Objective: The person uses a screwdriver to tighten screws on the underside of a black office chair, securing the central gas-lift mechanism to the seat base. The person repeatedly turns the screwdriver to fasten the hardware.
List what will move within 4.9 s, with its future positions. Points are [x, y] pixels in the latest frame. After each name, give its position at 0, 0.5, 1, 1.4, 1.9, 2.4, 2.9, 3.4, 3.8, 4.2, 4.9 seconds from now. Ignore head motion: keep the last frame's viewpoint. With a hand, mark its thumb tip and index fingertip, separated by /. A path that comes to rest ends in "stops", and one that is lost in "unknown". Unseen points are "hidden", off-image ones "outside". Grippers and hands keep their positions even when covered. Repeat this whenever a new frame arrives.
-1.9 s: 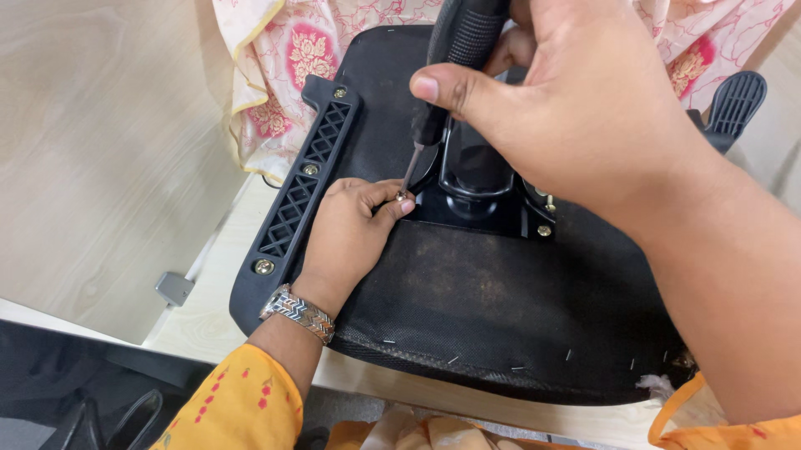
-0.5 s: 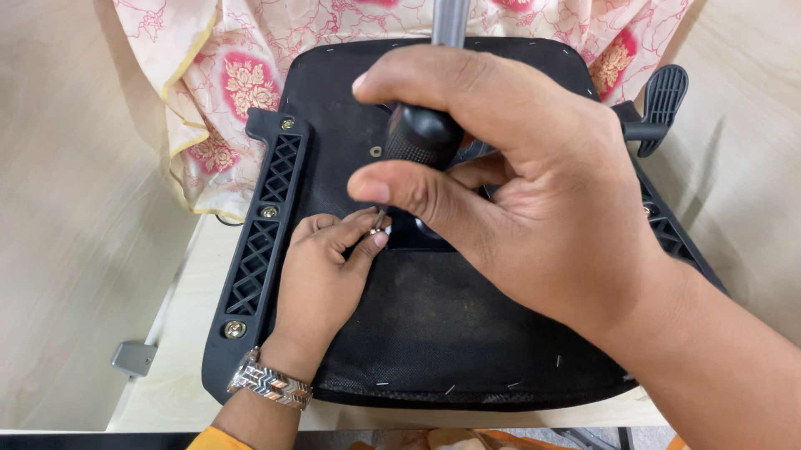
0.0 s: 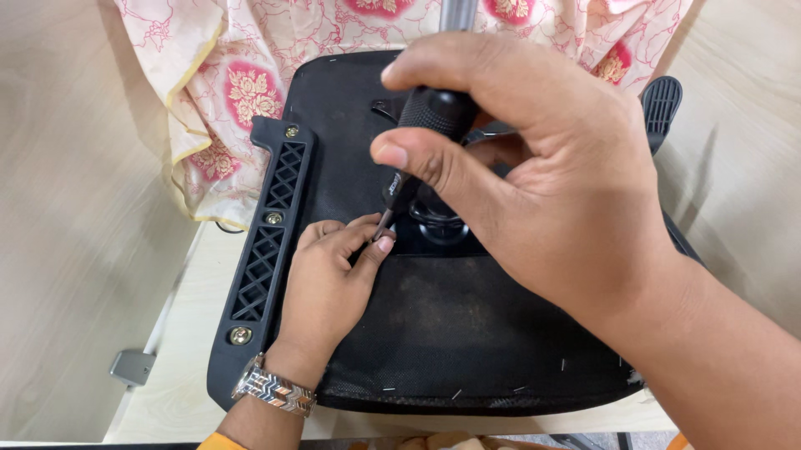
black-handled screwdriver: [423, 140] [429, 156] [419, 196] [443, 184] [454, 186] [458, 185] [454, 184] [443, 186] [439, 190] [442, 178] [441, 165]
right hand: [379, 146]/[389, 62] [401, 171]/[384, 85] [387, 237]/[363, 128] [414, 213]/[402, 105] [437, 221]/[408, 98] [430, 222]/[416, 138] [417, 206]/[418, 129] [402, 224]/[412, 147] [427, 227]/[408, 131] [407, 211]/[397, 107] [411, 188]/[417, 100]

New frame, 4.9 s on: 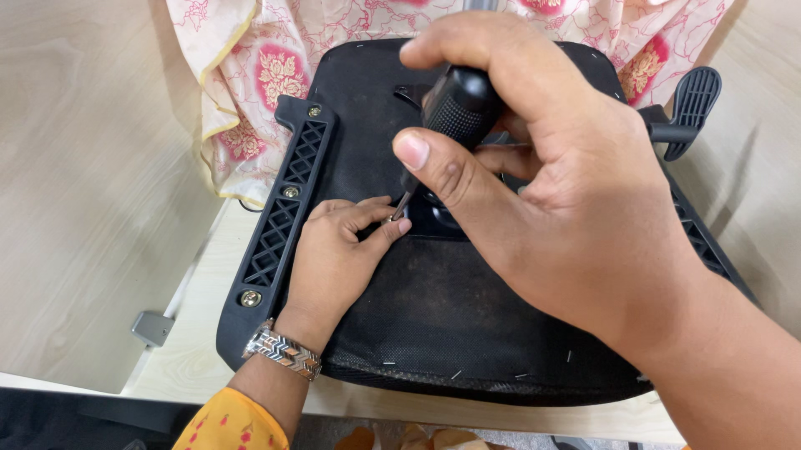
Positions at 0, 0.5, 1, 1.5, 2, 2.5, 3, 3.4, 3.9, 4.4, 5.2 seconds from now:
black-handled screwdriver: [447, 125] [447, 121] [434, 129] [419, 141] [443, 129] [448, 139] [444, 141] [436, 150] [439, 155] [418, 149] [423, 160]
left hand: [407, 227]/[395, 215] [407, 233]/[395, 211] [403, 224]/[395, 208] [404, 225]/[394, 210] [404, 227]/[394, 211] [404, 229]/[396, 216] [401, 226]/[391, 210] [398, 223]/[390, 212] stops
right hand: [417, 146]/[428, 61] [414, 145]/[413, 47] [415, 157]/[399, 41] [418, 180]/[390, 79] [418, 154]/[426, 63] [399, 152]/[434, 83] [398, 160]/[424, 100] [412, 183]/[404, 109] [393, 172]/[411, 117] [377, 174]/[387, 117] [371, 188]/[388, 113]

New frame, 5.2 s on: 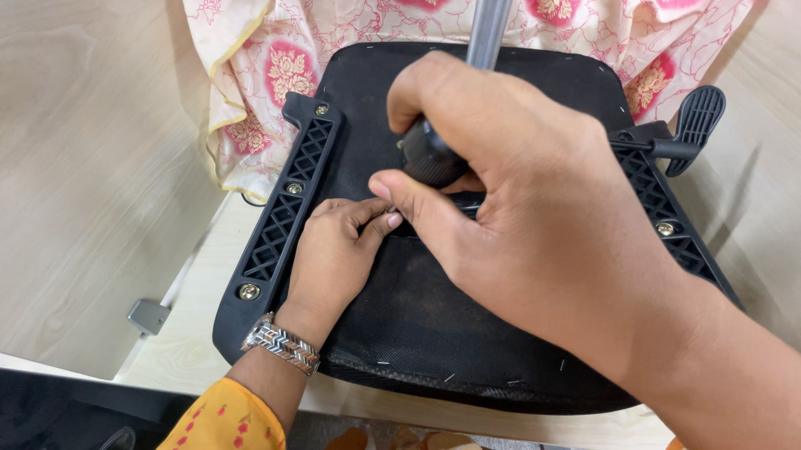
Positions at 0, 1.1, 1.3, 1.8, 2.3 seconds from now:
black-handled screwdriver: [429, 157] [432, 138] [425, 140] [423, 155] [424, 174]
right hand: [378, 183]/[398, 110] [379, 158]/[409, 75] [401, 177]/[396, 84] [386, 184]/[407, 124] [400, 207]/[393, 142]

